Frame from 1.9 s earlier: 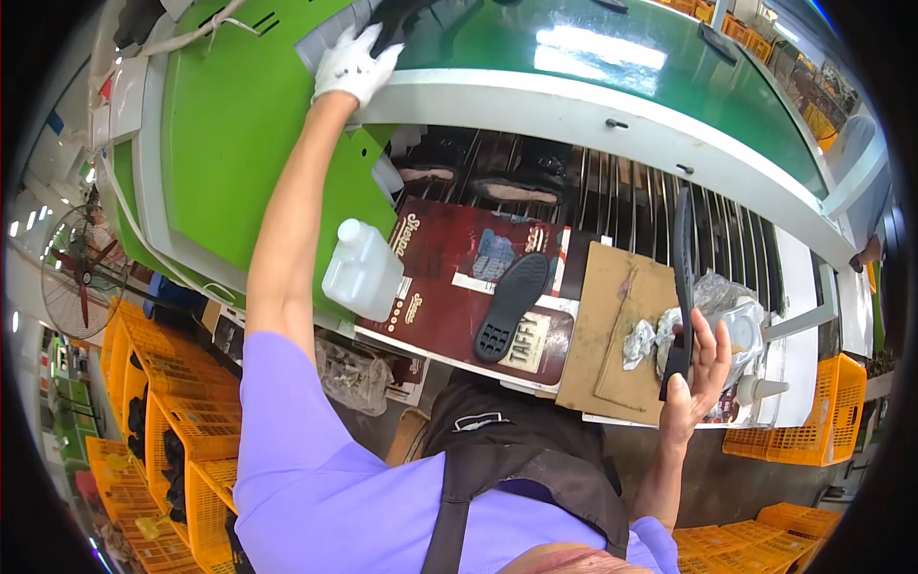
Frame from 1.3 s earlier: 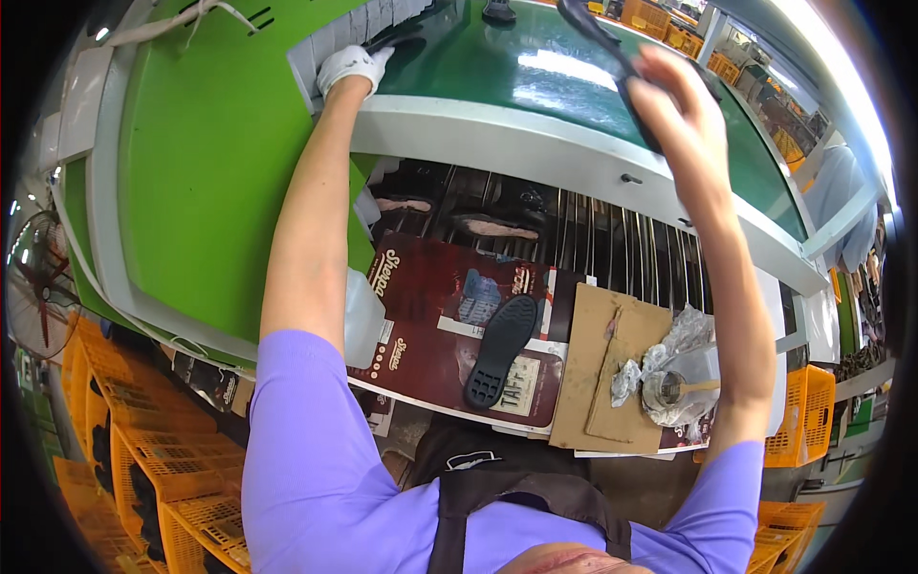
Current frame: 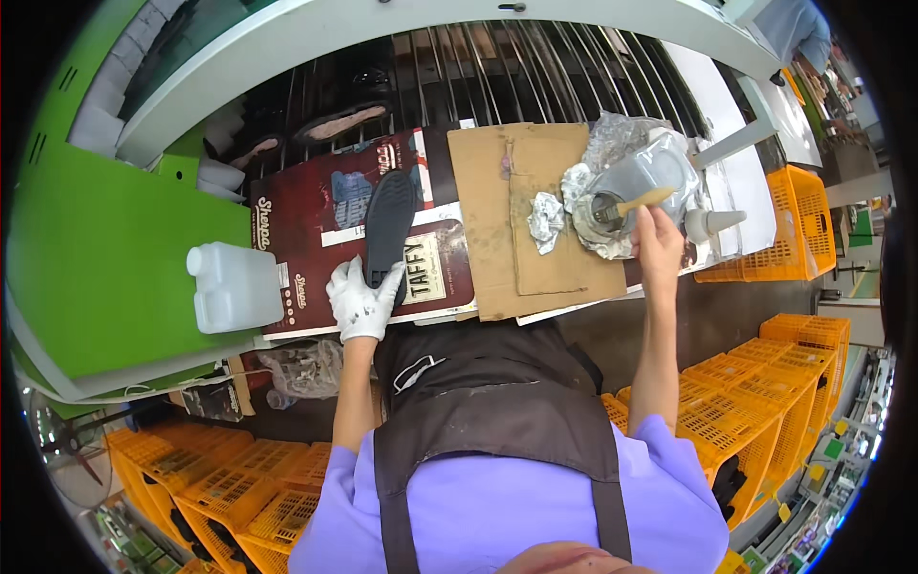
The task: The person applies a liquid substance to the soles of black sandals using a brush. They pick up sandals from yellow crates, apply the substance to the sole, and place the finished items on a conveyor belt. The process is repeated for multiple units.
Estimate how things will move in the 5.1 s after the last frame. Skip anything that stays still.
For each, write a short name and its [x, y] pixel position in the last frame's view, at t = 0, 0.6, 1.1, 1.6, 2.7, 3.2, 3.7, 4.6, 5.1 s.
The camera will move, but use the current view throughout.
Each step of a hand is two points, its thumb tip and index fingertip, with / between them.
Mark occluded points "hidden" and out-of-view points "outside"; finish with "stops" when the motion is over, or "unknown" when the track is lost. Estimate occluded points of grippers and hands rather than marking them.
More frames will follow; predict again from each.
black rubber sole: [387, 237] [382, 231] [381, 236] [393, 233] [310, 252] [385, 237] [388, 239] [401, 246] [408, 234]
wooden-handled brush: [634, 204] [636, 221] [633, 209] [635, 204] [642, 203] [637, 204] [638, 206] [635, 215] [651, 227]
left hand: [398, 271]/[354, 260] [390, 246]/[387, 237] [382, 252]/[383, 234] [410, 271]/[403, 239] [325, 277]/[347, 283] [411, 284]/[398, 243] [410, 292]/[400, 246] [407, 256]/[410, 254] [370, 243]/[406, 228]
right hand: [639, 208]/[635, 201] [622, 218]/[624, 222] [621, 201]/[623, 209] [628, 196]/[629, 204] [632, 195]/[630, 202] [633, 196]/[630, 199] [631, 197]/[628, 203] [621, 219]/[619, 223] [636, 218]/[637, 220]

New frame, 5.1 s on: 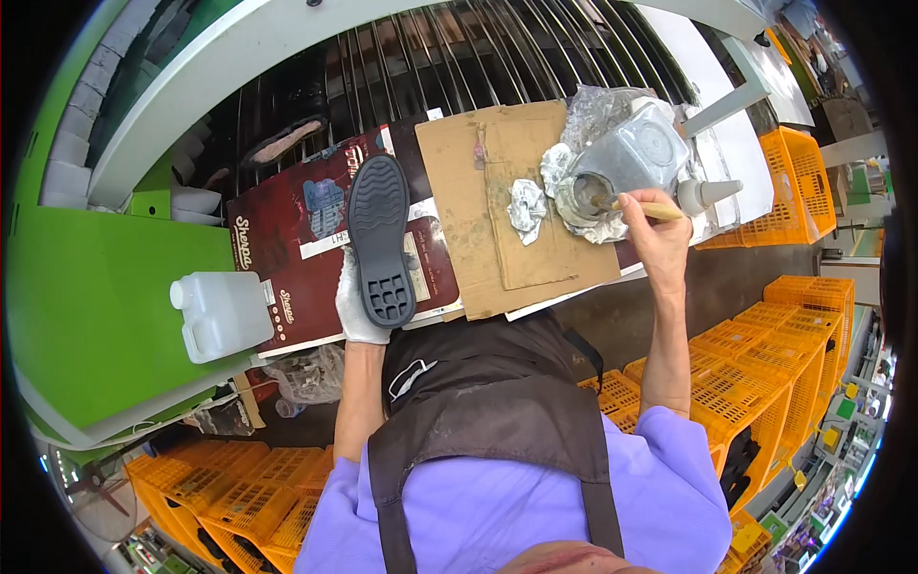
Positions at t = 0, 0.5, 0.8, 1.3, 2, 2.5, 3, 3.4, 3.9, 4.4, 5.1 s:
black rubber sole: [382, 240] [392, 233] [401, 243] [403, 223] [412, 251] [423, 254] [425, 255] [419, 248] [411, 240] [407, 245] [417, 260]
wooden-handled brush: [640, 208] [641, 207] [630, 213] [656, 204] [524, 245] [502, 254] [483, 273] [482, 278] [480, 268] [475, 274] [465, 280]
left hand: [344, 254]/[380, 233] [413, 278]/[415, 214] [437, 263]/[418, 209] [459, 232]/[440, 199] [483, 255]/[425, 189] [486, 258]/[450, 202] [480, 265]/[431, 199] [483, 272]/[442, 208] [476, 279]/[447, 222] [475, 285]/[447, 228] [474, 264]/[420, 209]
right hand: [623, 198]/[625, 200] [622, 197]/[624, 204] [624, 218]/[623, 212] [656, 201]/[655, 193] [505, 280]/[522, 231] [480, 288]/[494, 240] [463, 308]/[476, 258] [456, 307]/[470, 263] [458, 294]/[471, 257] [454, 296]/[466, 259] [445, 305]/[459, 262]

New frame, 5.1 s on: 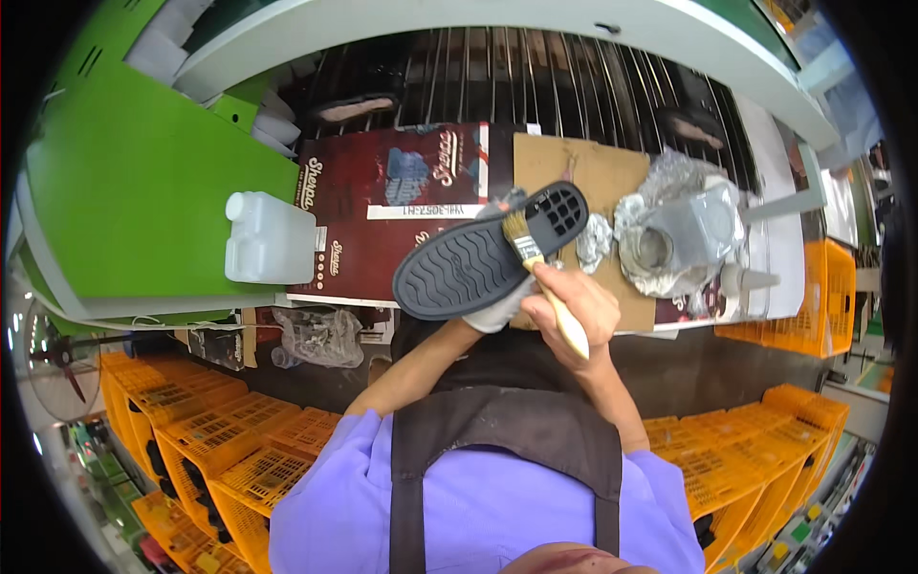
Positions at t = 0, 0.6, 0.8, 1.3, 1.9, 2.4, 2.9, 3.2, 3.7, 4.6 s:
black rubber sole: [489, 254] [493, 253] [496, 255] [490, 252] [494, 259] [504, 261] [514, 266] [507, 275] [517, 287] [489, 276]
wooden-handled brush: [544, 283] [520, 291] [510, 295] [545, 293] [522, 296] [491, 307] [489, 299] [500, 278] [535, 230] [537, 243]
left hand: [540, 275]/[505, 210] [548, 285]/[528, 214] [549, 289]/[532, 220] [546, 270]/[514, 205] [536, 280]/[518, 216] [539, 291]/[538, 250] [541, 312]/[550, 298] [549, 328]/[559, 297] [520, 347]/[533, 328] [453, 277]/[509, 286]
right hand: [519, 299]/[543, 265] [490, 311]/[516, 273] [483, 316]/[507, 275] [519, 324]/[542, 280] [493, 312]/[517, 279] [466, 331]/[484, 292] [468, 322]/[479, 285] [491, 298]/[491, 271] [526, 242]/[522, 222] [530, 256]/[522, 237]

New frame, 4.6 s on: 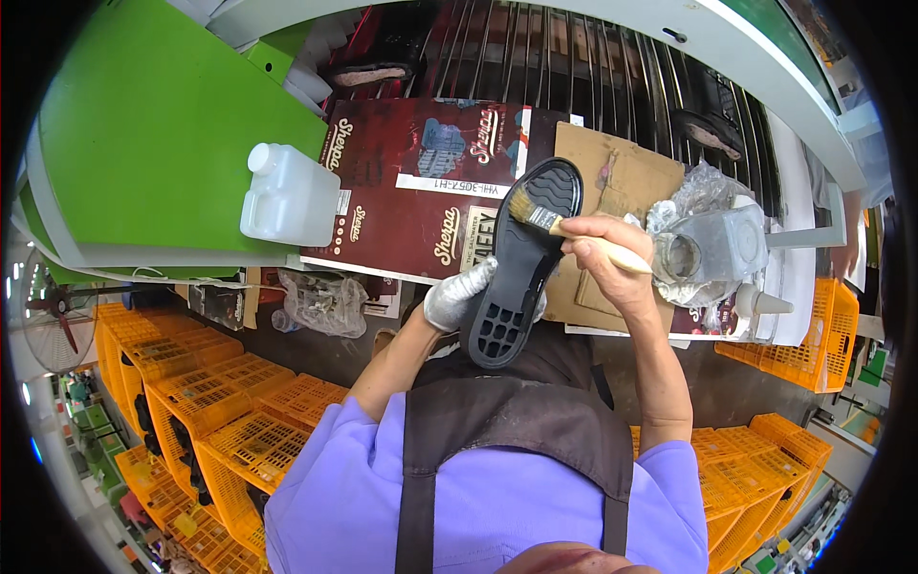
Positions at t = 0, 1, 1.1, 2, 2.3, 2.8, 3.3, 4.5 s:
black rubber sole: [524, 261] [493, 228] [492, 229] [532, 275] [527, 288] [518, 288] [518, 281] [512, 260]
wooden-handled brush: [579, 234] [536, 293] [537, 299] [545, 287] [550, 290] [615, 276] [571, 295] [605, 268]
left hand: [487, 257]/[541, 274] [449, 199]/[514, 193] [451, 198]/[513, 191] [514, 234]/[543, 263] [516, 246]/[544, 281] [506, 239]/[548, 288] [480, 230]/[539, 278] [499, 263]/[524, 256]
right hand: [572, 246]/[565, 226] [528, 310]/[522, 288] [528, 315]/[522, 293] [568, 312]/[542, 292] [573, 314]/[547, 301] [623, 297]/[606, 287] [586, 319]/[571, 306] [596, 250]/[588, 260]

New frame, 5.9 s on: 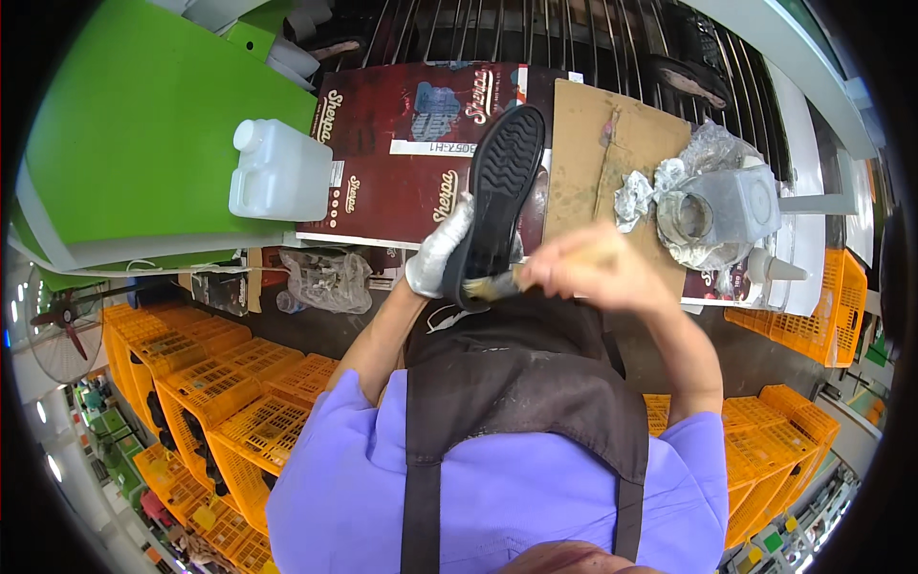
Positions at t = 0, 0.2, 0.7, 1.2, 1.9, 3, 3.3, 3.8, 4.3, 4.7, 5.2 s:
black rubber sole: [495, 208] [500, 216] [487, 215] [484, 178] hidden hidden hidden hidden hidden hidden hidden
wooden-handled brush: [542, 273] [577, 157] [520, 281] [530, 284] [750, 291] [728, 217] [731, 223] [731, 223] [731, 223] hidden hidden
left hand: [460, 198]/[508, 208] [473, 224]/[513, 225] [446, 196]/[496, 194] [444, 166]/[503, 169] unknown
right hand: [536, 275]/[531, 278] [566, 148]/[563, 161] [537, 307]/[517, 295] [521, 300]/[514, 282] [749, 302]/[748, 284] [721, 212]/[723, 222] [757, 262]/[752, 271] [752, 407]/[745, 410] [716, 422]/[712, 422] [706, 467]/[702, 463] [742, 465]/[740, 461]

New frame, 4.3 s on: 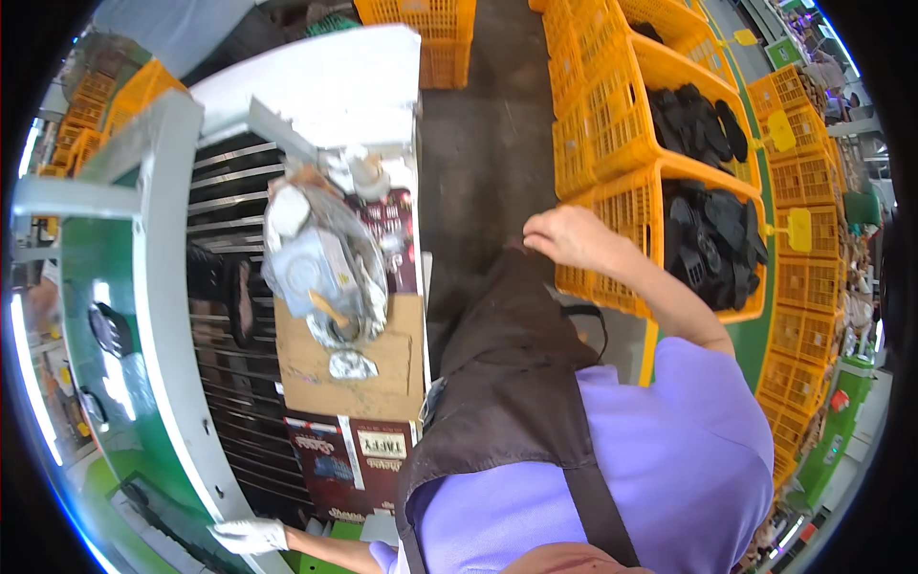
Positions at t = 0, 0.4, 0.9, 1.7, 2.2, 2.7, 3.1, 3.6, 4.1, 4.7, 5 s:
left hand: [212, 524]/[205, 524] [458, 208]/[445, 180] [540, 121]/[521, 119] outside outside outside outside outside outside outside outside
right hand: [530, 241]/[532, 236] [598, 190]/[596, 188] [604, 104]/[600, 104] outside outside outside outside outside outside outside outside

